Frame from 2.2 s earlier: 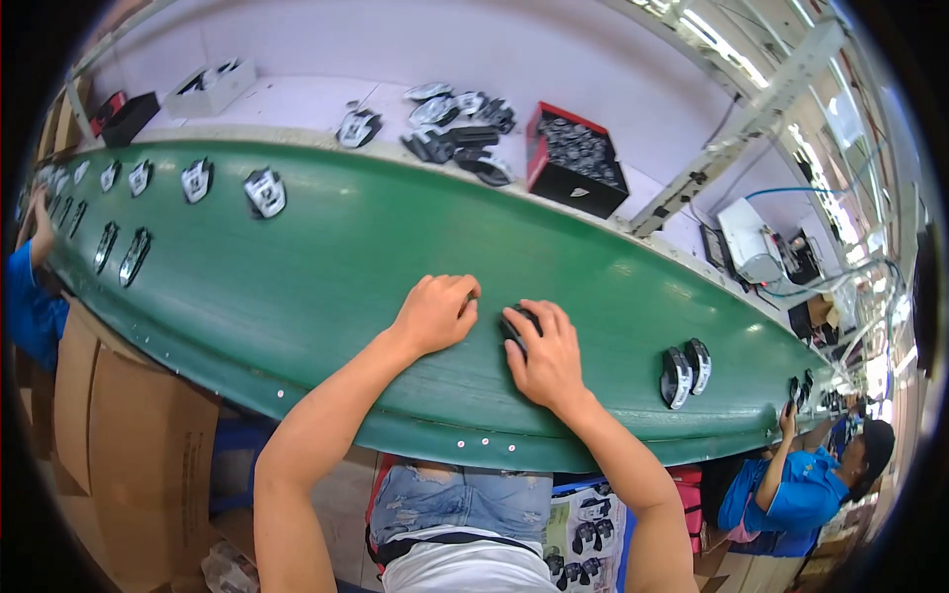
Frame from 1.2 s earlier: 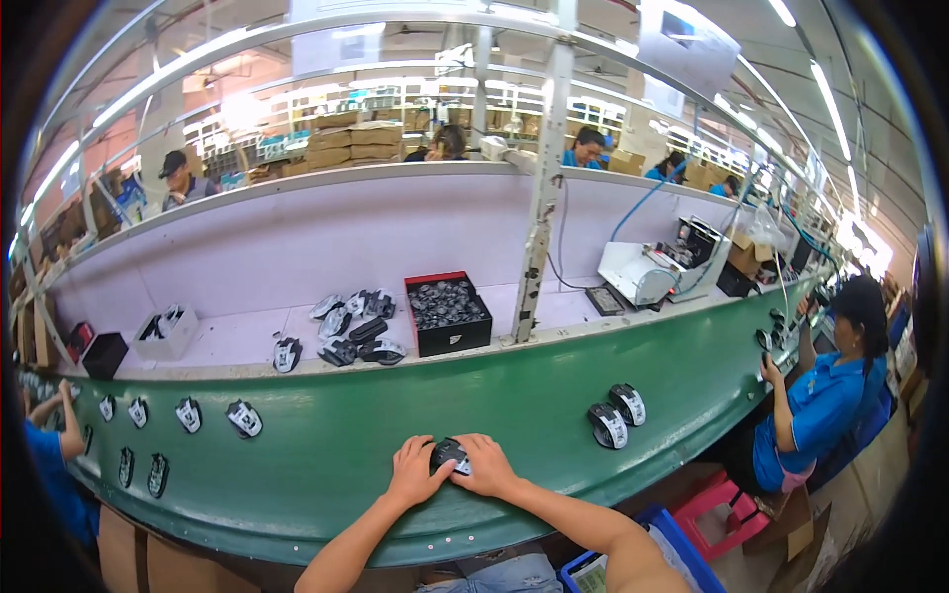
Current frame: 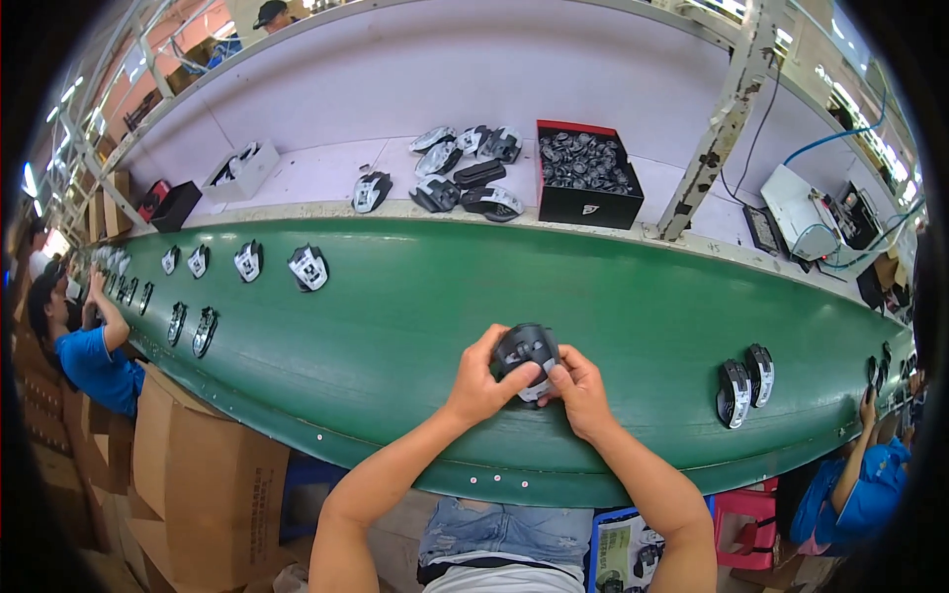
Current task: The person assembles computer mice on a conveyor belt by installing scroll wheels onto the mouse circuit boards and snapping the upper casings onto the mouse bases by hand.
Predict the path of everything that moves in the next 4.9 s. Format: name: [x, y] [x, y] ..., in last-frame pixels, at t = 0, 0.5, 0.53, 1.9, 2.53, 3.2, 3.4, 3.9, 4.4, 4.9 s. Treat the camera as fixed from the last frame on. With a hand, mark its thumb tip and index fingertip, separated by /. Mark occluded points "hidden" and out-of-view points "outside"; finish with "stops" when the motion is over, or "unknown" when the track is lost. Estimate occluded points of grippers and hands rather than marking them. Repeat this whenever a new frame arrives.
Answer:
black and silver mouse: [525, 360] [555, 379] [555, 380] [561, 372] [562, 377] [533, 385] [513, 375] [545, 357] [572, 351] [568, 348]
left hand: [541, 376]/[525, 343] [561, 397]/[562, 349] [561, 399]/[562, 349] [568, 402]/[558, 347] [566, 406]/[558, 354] [503, 337]/[539, 371] [487, 325]/[520, 355] [527, 349]/[537, 331] [533, 363]/[557, 339] [527, 368]/[552, 343]
right hand: [549, 366]/[538, 349] [584, 372]/[546, 351] [582, 372]/[546, 352] [606, 341]/[576, 342] [590, 369]/[573, 340] [507, 406]/[542, 369] [498, 411]/[530, 361] [531, 382]/[569, 315] [561, 362]/[581, 312] [566, 358]/[579, 308]

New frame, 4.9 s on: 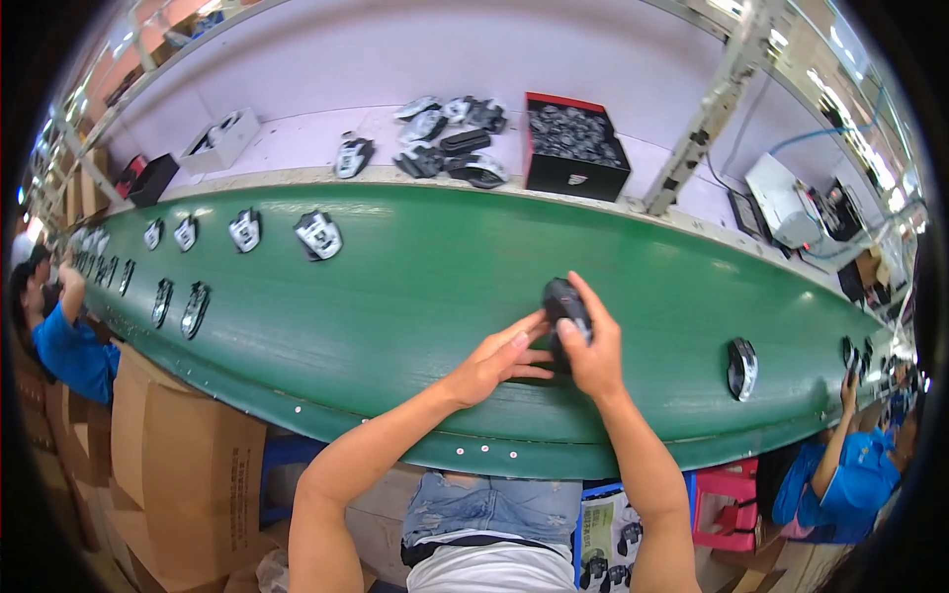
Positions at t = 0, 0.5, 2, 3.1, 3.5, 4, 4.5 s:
black and silver mouse: [566, 311] [681, 333] [710, 364] stops
mouse base with green circuit board: [194, 308] [194, 308] [480, 350] [491, 351] [493, 356] stops
small black scroll wheel: hidden hidden [586, 158] [524, 313] [514, 322] [529, 314] [527, 318]
left hand: [523, 333]/[546, 311] [446, 262]/[434, 229] [486, 329]/[480, 297] [509, 375]/[502, 294] [511, 378]/[505, 300] stops
right hand: [561, 324]/[575, 275] [675, 336]/[691, 308] [576, 158]/[591, 160] [525, 324]/[516, 304] [523, 333]/[512, 315] [526, 316]/[531, 311] [530, 332]/[521, 311]

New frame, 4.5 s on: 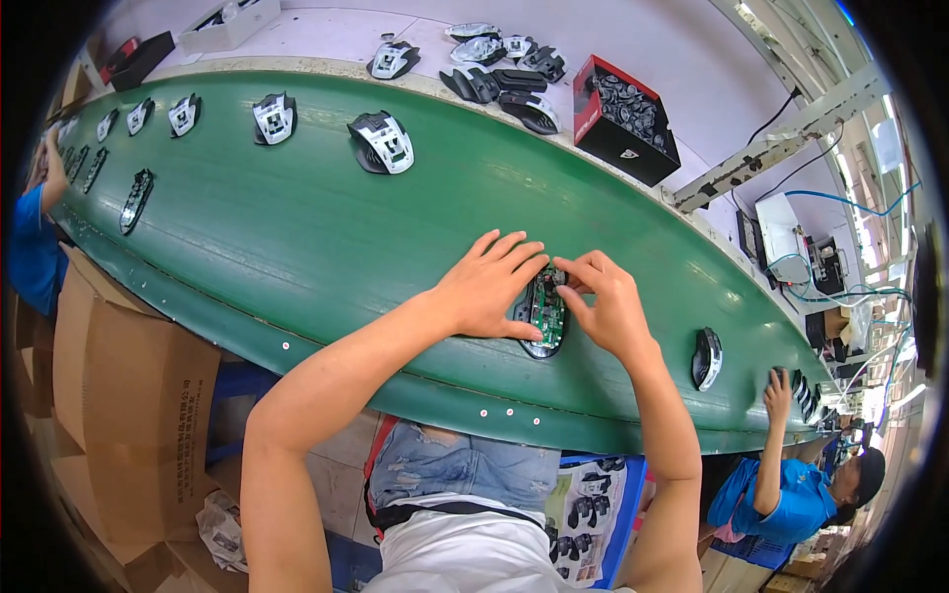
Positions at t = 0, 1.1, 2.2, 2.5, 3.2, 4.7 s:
mouse base with green circuit board: [543, 313] hidden [543, 321] [543, 321] [547, 325] [614, 351]
silver and black mouse top casing: [381, 142] [381, 142] [596, 302] [566, 312] [568, 314] [621, 345]
right hand: [560, 291]/[557, 267] [563, 304]/[565, 277] [606, 306]/[613, 266] [568, 320]/[585, 284] [576, 313]/[595, 278] [619, 354]/[622, 326]

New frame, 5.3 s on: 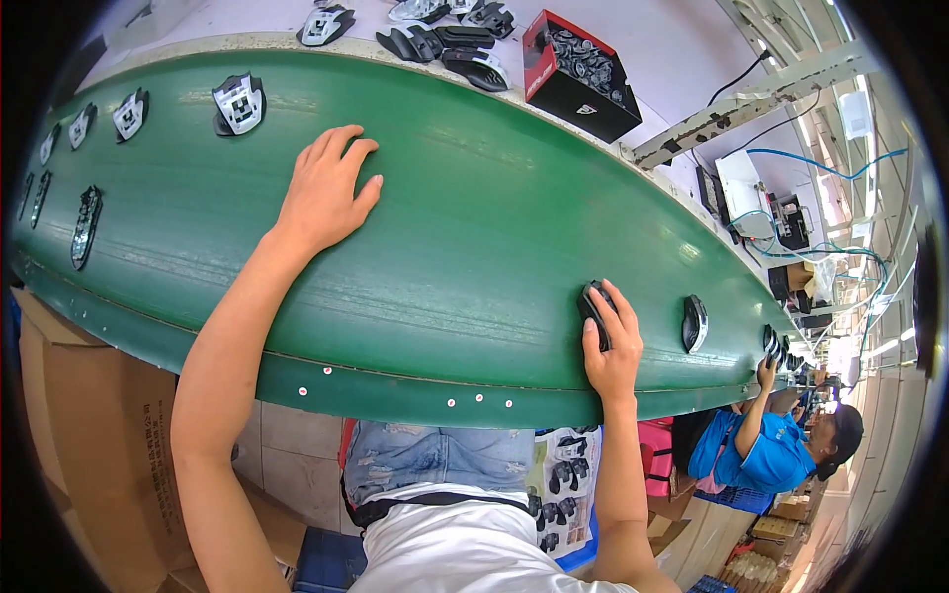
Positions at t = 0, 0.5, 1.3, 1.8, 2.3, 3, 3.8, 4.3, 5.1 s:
mouse base with green circuit board: [592, 320] [596, 321] [604, 319] [704, 433] [699, 486] [678, 335] stops
silver and black mouse top casing: [596, 313] [599, 313] [608, 314] [703, 427] [697, 483] [684, 333] stops
black and silver mouse: [474, 68] [474, 68] [474, 68] [474, 68] [474, 68] [474, 68] [514, 205] [603, 282] [596, 281]
left hand: [370, 178]/[368, 145] [374, 181]/[372, 148] [387, 186]/[388, 151] [408, 189]/[406, 149] [392, 196]/[390, 157] [403, 196]/[400, 157] [470, 182]/[455, 136] [568, 297]/[553, 244] [528, 250]/[557, 281]
right hand: [594, 322]/[597, 291] [597, 320]/[611, 290] [605, 321]/[618, 290] [753, 425]/[743, 358] [759, 487]/[737, 465] [590, 206]/[593, 179] [516, 194]/[509, 168] [544, 309]/[593, 274] [551, 316]/[562, 252]

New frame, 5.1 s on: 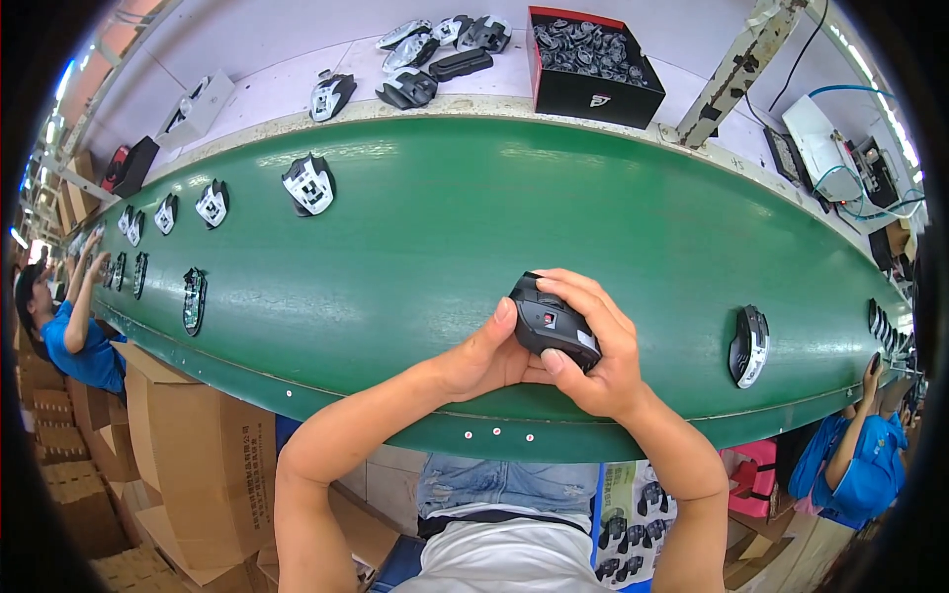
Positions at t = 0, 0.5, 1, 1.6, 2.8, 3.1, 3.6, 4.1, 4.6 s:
black and silver mouse: [555, 323] [558, 322] [554, 328] [550, 333] [678, 573] [618, 315] [566, 309] [523, 332] [497, 334]
left hand: [497, 292]/[576, 309] [497, 292]/[573, 308] [491, 287]/[576, 307] [490, 295]/[577, 311] [695, 541]/[737, 437] [572, 279]/[607, 247] [553, 316]/[574, 255] [438, 243]/[524, 279] [456, 237]/[513, 290]
right hand: [543, 354]/[546, 285] [544, 354]/[547, 285] [557, 351]/[549, 281] [560, 359]/[549, 285] [711, 462]/[768, 391] [581, 315]/[618, 254] [541, 329]/[604, 247] [520, 350]/[536, 309] [494, 379]/[526, 312]

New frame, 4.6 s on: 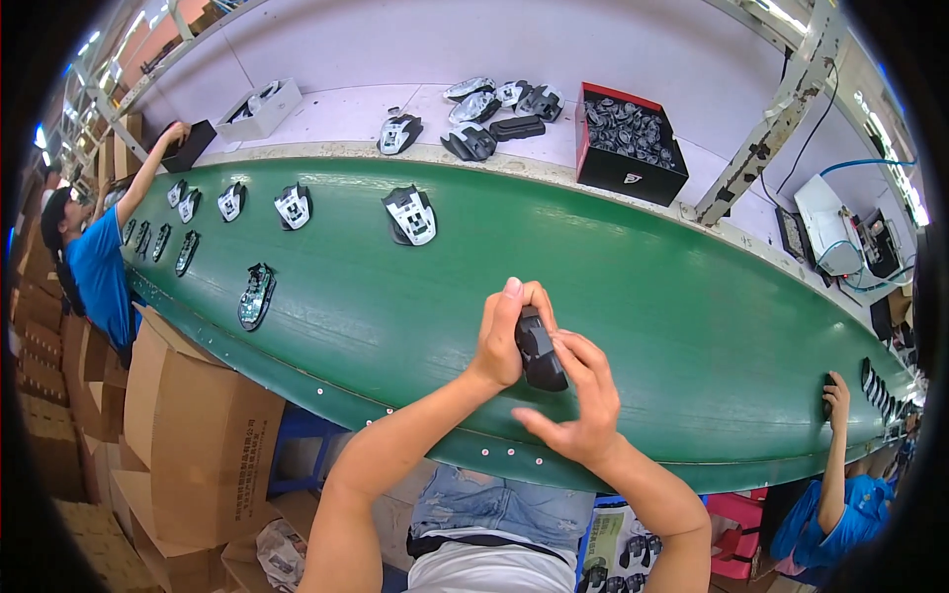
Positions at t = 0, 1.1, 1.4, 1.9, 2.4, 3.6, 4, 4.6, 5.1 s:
black and silver mouse: [540, 350] [616, 359] [621, 359] [614, 362] [623, 364] [691, 512] [702, 533] [677, 483] [639, 450]
left hand: [507, 276]/[544, 329] [627, 409]/[623, 324] [615, 395]/[626, 327] [617, 382]/[619, 327] [621, 393]/[626, 331] [704, 534]/[742, 473] [696, 585]/[749, 527] [631, 520]/[671, 459] [603, 516]/[630, 410]
right hand: [517, 402]/[556, 344] [656, 314]/[621, 321] [646, 311]/[625, 333] [636, 314]/[616, 334] [653, 321]/[625, 330] [696, 437]/[666, 451] [742, 485]/[713, 508] [752, 477]/[694, 442] [650, 476]/[676, 374]

